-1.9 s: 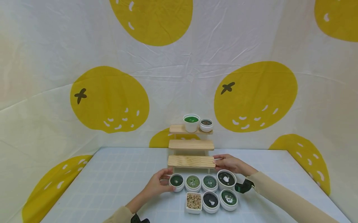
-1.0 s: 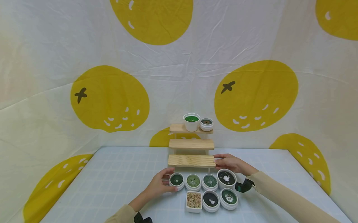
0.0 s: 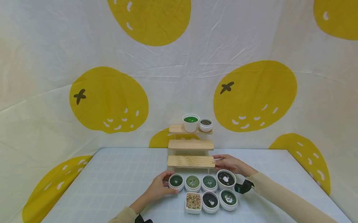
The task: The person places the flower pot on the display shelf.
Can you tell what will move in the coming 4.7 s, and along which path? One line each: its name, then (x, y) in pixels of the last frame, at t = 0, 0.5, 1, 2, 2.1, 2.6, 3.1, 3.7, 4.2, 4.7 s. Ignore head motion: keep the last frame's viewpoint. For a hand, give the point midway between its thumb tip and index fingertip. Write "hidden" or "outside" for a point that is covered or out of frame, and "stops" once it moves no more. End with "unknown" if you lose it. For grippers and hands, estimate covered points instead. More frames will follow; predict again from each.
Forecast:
small round white pot with dark green filling: (176, 181) (176, 181) (174, 179) (172, 163) (172, 161) (175, 153) (176, 143) (175, 131) (175, 126) (176, 124)
left hand: (176, 184) (176, 184) (173, 181) (171, 164) (172, 162) (174, 154) (175, 144) (175, 131) (175, 126) (176, 125)

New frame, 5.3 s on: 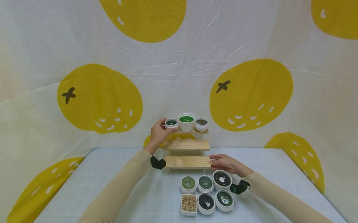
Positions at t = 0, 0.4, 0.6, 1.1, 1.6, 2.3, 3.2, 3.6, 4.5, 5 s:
left hand: (170, 124) (169, 124) (168, 125) (166, 131) (163, 140) (164, 154) (173, 171) (177, 182) (186, 202) (188, 205)

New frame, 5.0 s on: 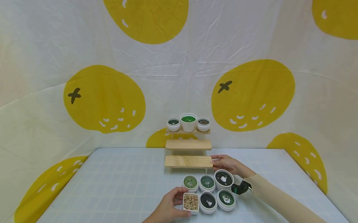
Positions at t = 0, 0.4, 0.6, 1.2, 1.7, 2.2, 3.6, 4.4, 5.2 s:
square white pot with pebbles: (191, 203) (191, 203) (191, 203) (191, 200) (192, 189) (197, 176) (201, 145) (205, 140) (205, 139)
left hand: (190, 204) (190, 205) (190, 205) (189, 202) (190, 193) (194, 178) (199, 147) (203, 141) (202, 140)

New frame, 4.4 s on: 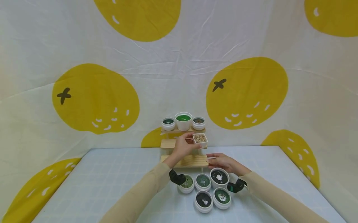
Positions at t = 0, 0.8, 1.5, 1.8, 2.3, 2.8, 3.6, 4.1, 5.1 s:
left hand: (198, 140) (198, 139) (197, 138) (196, 140) (194, 146) (191, 155) (182, 170) (179, 178) (184, 186)

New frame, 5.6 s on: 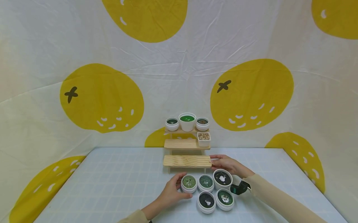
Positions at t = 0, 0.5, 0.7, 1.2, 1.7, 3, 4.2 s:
round white pot with light green filling: (189, 183) (189, 183) (189, 183) (189, 183) (189, 183) (187, 180) (187, 159)
left hand: (189, 186) (188, 186) (188, 186) (188, 186) (188, 186) (187, 183) (187, 162)

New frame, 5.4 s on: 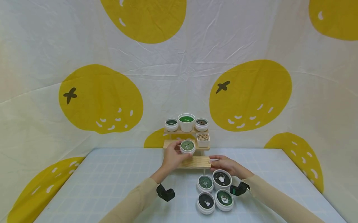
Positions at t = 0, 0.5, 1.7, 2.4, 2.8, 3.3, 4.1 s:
round white pot with light green filling: (187, 147) (188, 143) (188, 140) stops
left hand: (188, 149) (188, 145) (185, 142) (184, 142) (184, 144) (183, 154) (187, 180)

